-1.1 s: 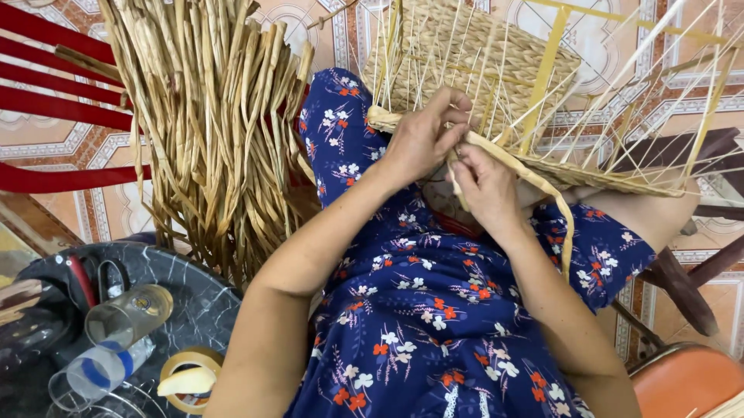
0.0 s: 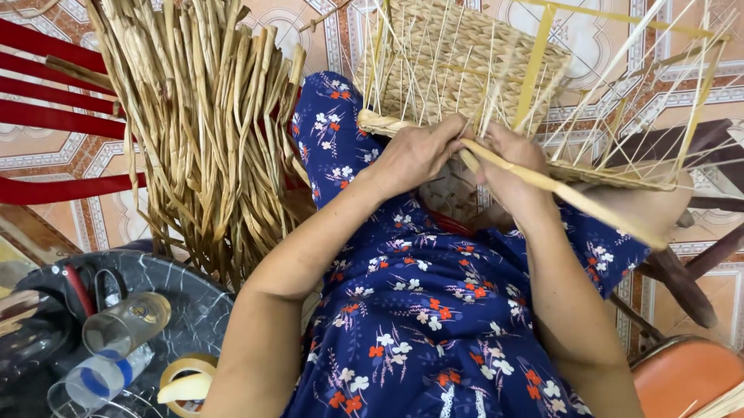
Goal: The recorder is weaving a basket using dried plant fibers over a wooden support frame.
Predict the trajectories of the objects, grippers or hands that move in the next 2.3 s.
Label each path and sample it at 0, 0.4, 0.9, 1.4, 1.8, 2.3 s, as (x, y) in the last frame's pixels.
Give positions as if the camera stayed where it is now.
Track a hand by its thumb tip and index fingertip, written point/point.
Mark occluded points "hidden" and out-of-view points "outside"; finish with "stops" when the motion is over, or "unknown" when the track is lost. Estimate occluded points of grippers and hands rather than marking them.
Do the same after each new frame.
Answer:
long dried fiber strand: (558, 189) (558, 83) (582, 96) (578, 164) (564, 167) (555, 164)
flat tapered dried fiber strand: (470, 161) (500, 186) (521, 216) (504, 191) (522, 210) (549, 186)
left hand: (462, 143)/(457, 132) (479, 128)/(471, 124) (491, 143)/(483, 132) (494, 133)/(474, 139) (471, 148)/(466, 123) (495, 151)/(493, 138)
right hand: (479, 147)/(474, 142) (546, 146)/(540, 142) (528, 149)/(524, 142) (517, 150)/(518, 142) (533, 171)/(531, 159) (568, 170)/(566, 157)

